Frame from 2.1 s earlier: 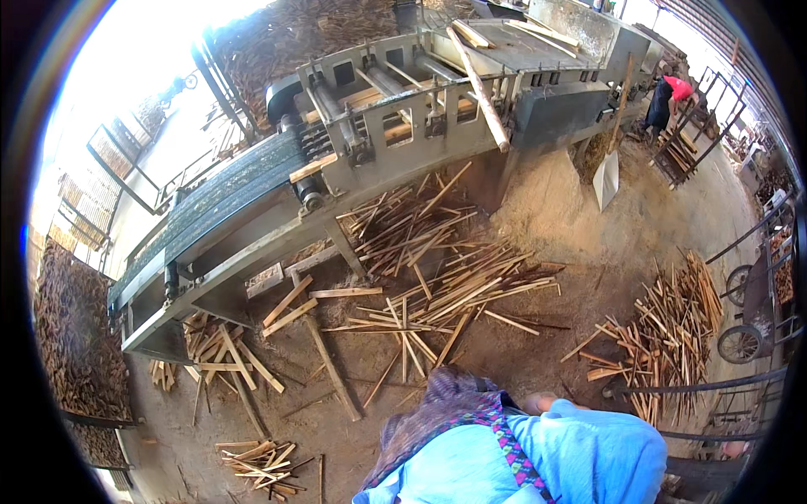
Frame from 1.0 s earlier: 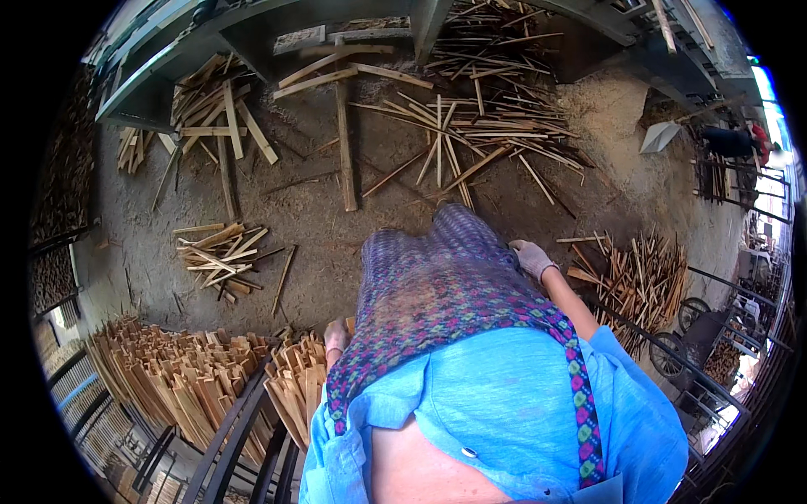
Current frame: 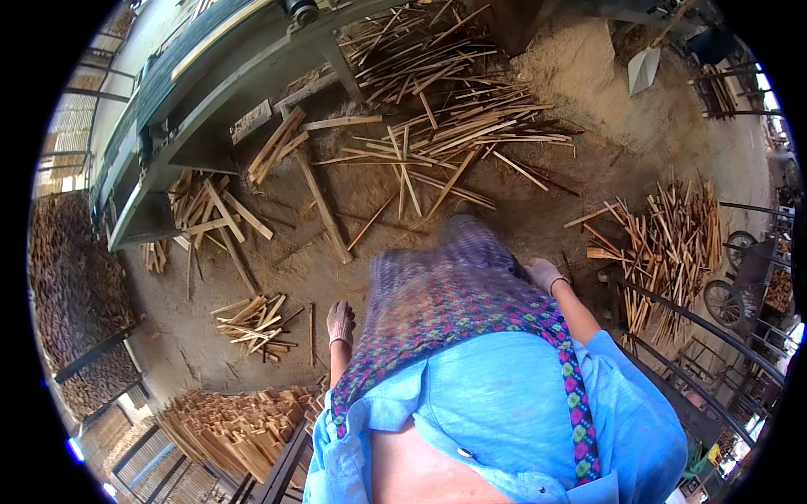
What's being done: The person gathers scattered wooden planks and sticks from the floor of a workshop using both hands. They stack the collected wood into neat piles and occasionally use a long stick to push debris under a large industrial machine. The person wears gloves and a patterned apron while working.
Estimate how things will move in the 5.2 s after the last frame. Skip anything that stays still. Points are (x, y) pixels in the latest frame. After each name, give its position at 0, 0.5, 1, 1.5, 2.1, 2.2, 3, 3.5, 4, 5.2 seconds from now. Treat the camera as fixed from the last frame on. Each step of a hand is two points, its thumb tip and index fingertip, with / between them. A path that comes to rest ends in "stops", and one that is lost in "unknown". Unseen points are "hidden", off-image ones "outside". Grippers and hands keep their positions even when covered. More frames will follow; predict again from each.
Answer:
long wooden-handled rake: outside outside outside outside outside outside outside (546, 191) (457, 60) (501, 143)
left hand: (347, 302)/(349, 303) (369, 255)/(361, 256) (384, 234)/(374, 236) (362, 220)/(362, 223) (411, 82)/(398, 82) (466, 22)/(445, 15) (510, 174)/(495, 154) (548, 366)/(530, 361) (506, 135)/(497, 137) (586, 254)/(577, 255)
right hand: (518, 271)/(523, 270) (550, 257)/(552, 257) (554, 233)/(551, 237) (534, 168)/(536, 171) (572, 50)/(564, 65) outside/(549, 3) (537, 9)/(518, 13) (532, 164)/(532, 167) (440, 46)/(442, 50) (494, 150)/(502, 154)

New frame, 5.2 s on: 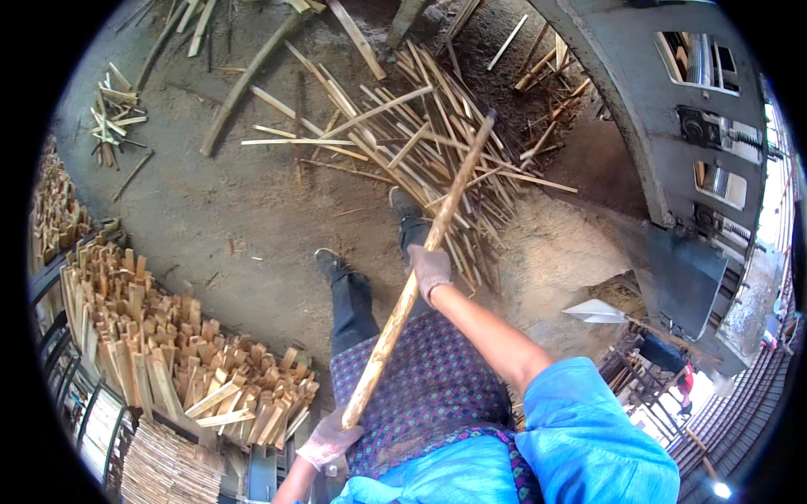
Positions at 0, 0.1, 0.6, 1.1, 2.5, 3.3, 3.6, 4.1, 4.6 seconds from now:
long wooden-handled rake: (426, 258) (421, 272) (434, 285) (449, 314) (732, 49) (719, 42) stops
left hand: (362, 429)/(357, 414) (342, 445)/(336, 430) (336, 428)/(323, 420) (189, 364)/(187, 367) unknown
right hand: (415, 249)/(416, 260) (404, 278)/(403, 288) (408, 293)/(409, 298) (433, 305)/(428, 303) (418, 392)/(416, 391) (407, 359)/(401, 359) (412, 352)/(408, 348) (362, 371)/(361, 371) (362, 357)/(356, 351)

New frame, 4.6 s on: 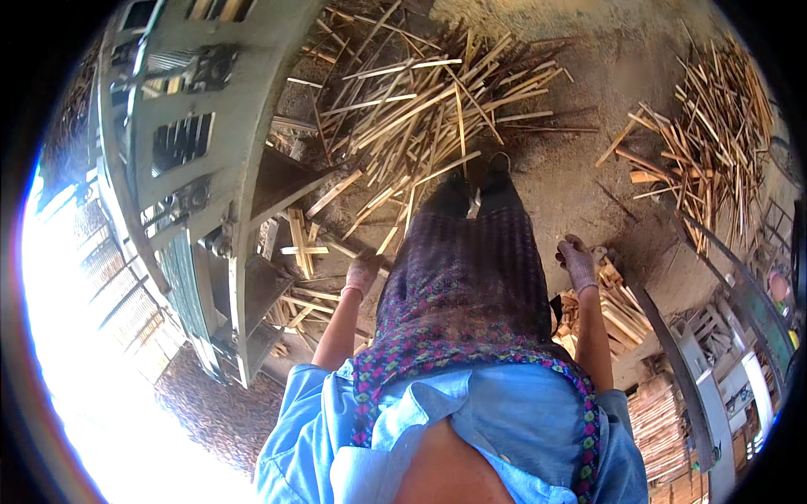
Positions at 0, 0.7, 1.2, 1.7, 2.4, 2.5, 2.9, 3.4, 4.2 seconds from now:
bundle of thin wood strips: (422, 111) (422, 111) (420, 129) (416, 124) (419, 124) (416, 130) (418, 131) (428, 135) (475, 166)
left hand: (380, 261)/(381, 255) (365, 202)/(365, 190) (349, 89)/(345, 81) (347, 79)/(343, 79) (353, 96)/(362, 92) (357, 101)/(365, 94) (351, 110)/(348, 102) (382, 106)/(377, 97) (444, 116)/(442, 109)
right hand: (562, 242)/(564, 238) (489, 191)/(484, 196) (484, 159)/(491, 153) (473, 138)/(478, 136) (459, 140)/(467, 128) (458, 143)/(460, 136) (456, 142)/(455, 138) (448, 148)/(449, 140) (454, 185)/(452, 184)

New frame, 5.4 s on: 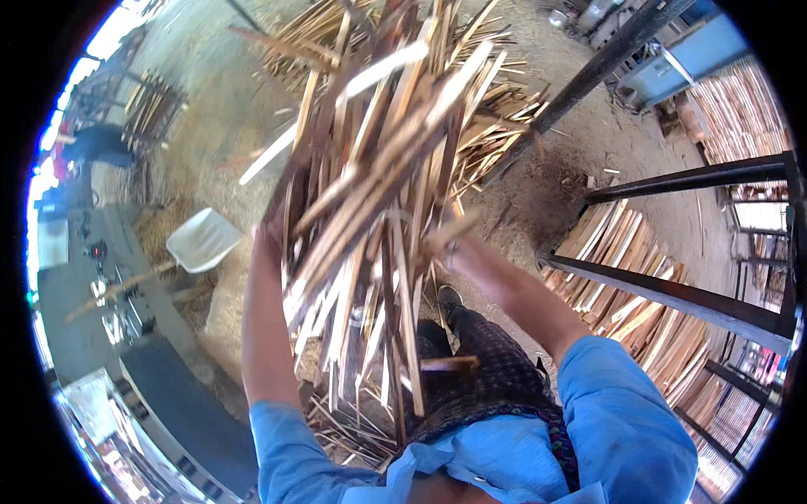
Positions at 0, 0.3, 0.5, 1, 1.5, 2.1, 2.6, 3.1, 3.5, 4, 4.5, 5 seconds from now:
bundle of thin wood strips: (372, 202) (445, 128) (495, 121) (471, 128) (485, 134) (434, 124) stops
left hand: (301, 197)/(299, 192) (387, 69)/(381, 79) (439, 84)/(429, 70) (443, 115)/(426, 95) (450, 109)/(430, 96) (326, 374)/(320, 376) (393, 397)/(393, 390) (416, 382)/(412, 371) (483, 444)/(484, 437) (553, 377)/(551, 371) (537, 413)/(538, 412) (548, 429)/(550, 421)
right hand: (432, 210)/(418, 212) (518, 98)/(497, 102) (548, 127)/(537, 115) (493, 174)/(497, 169) (510, 164)/(508, 168) (480, 145)/(497, 141) (503, 267)/(502, 255) (546, 264)/(545, 262) (474, 274)/(469, 266) (374, 305)/(374, 294) (428, 346)/(422, 329) (419, 392)/(419, 382)

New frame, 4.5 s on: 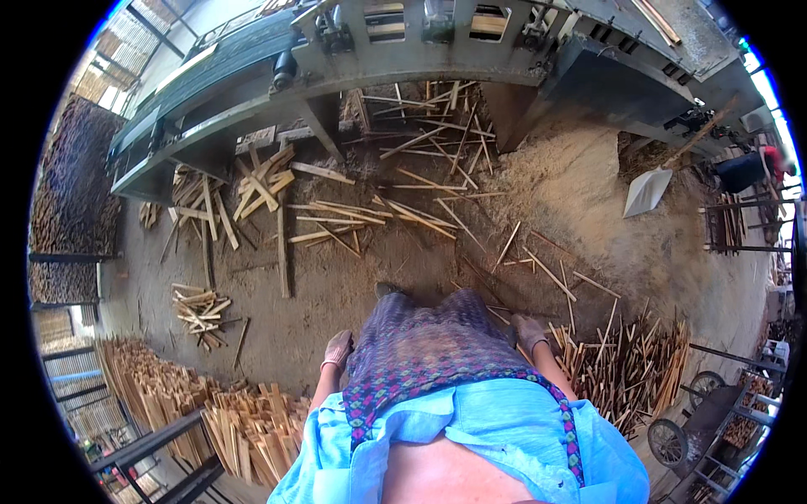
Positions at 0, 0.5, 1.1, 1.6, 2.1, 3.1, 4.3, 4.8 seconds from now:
bunch of short wooden planks: (264, 180) (264, 180) (264, 180) (264, 180) (264, 180) (264, 180) (269, 198) (264, 200)
left hand: (349, 341)/(348, 341) (315, 335)/(321, 341) (346, 324)/(346, 326) (350, 290)/(353, 290) (359, 321)/(365, 325) (294, 346)/(308, 345) (270, 208)/(271, 218) (265, 201)/(272, 208)
right hand: (511, 319)/(515, 319) (477, 275)/(479, 279) (484, 219)/(488, 221) (524, 201)/(530, 201) (488, 170)/(492, 173) (310, 183)/(323, 178) (304, 166)/(315, 157) (268, 191)/(270, 184)

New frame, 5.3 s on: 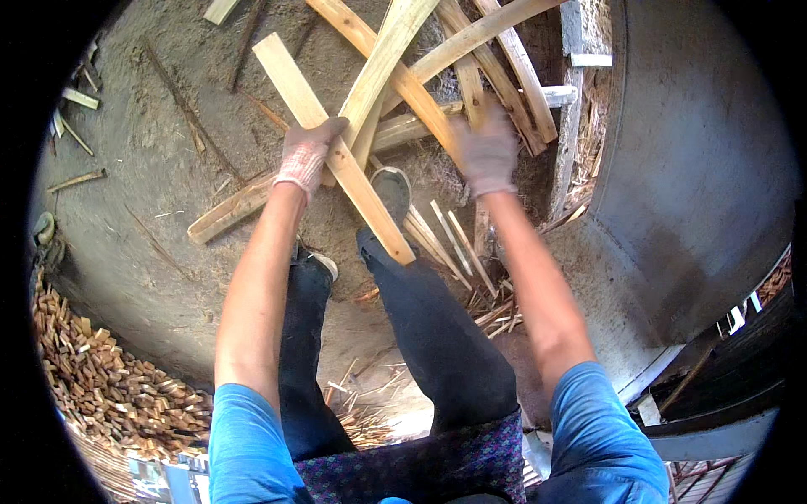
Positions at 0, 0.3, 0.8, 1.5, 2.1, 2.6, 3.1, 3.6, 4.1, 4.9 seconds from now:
bunch of short wooden planks: (372, 94) (365, 107) (350, 117) (350, 117) (337, 153) (347, 157) (348, 153) (358, 157) (344, 149) (371, 194)
narrow wooden offcut: (496, 78) (490, 72) (443, 180) (143, 200) (146, 213) stops
short wooden plank: (522, 66) (522, 66) (522, 66) (522, 66) (522, 66) (511, 71) (393, 164) (399, 169) (385, 155) (412, 215)
short wooden plank: (467, 192) (467, 192) (467, 192) (467, 192) (467, 192) (467, 192) (467, 192) (496, 168) (425, 121) (355, 133)
left hand: (341, 122)/(328, 133) (374, 130)/(340, 116) (403, 221)/(397, 204) (221, 197)/(189, 190) (324, 123)/(328, 126) (322, 113)/(310, 118) (314, 116)/(300, 111) (315, 116)/(307, 115) (316, 117)/(313, 116) (337, 130)/(345, 118)
right hand: (442, 121)/(474, 104) (492, 109)/(519, 98) (415, 231)/(434, 230) (443, 31)/(457, 49) (341, 129)/(362, 116) (502, 84)/(524, 75) (462, 178)/(485, 172) (487, 179)/(502, 176) (437, 85)/(469, 74) (356, 128)/(368, 106)

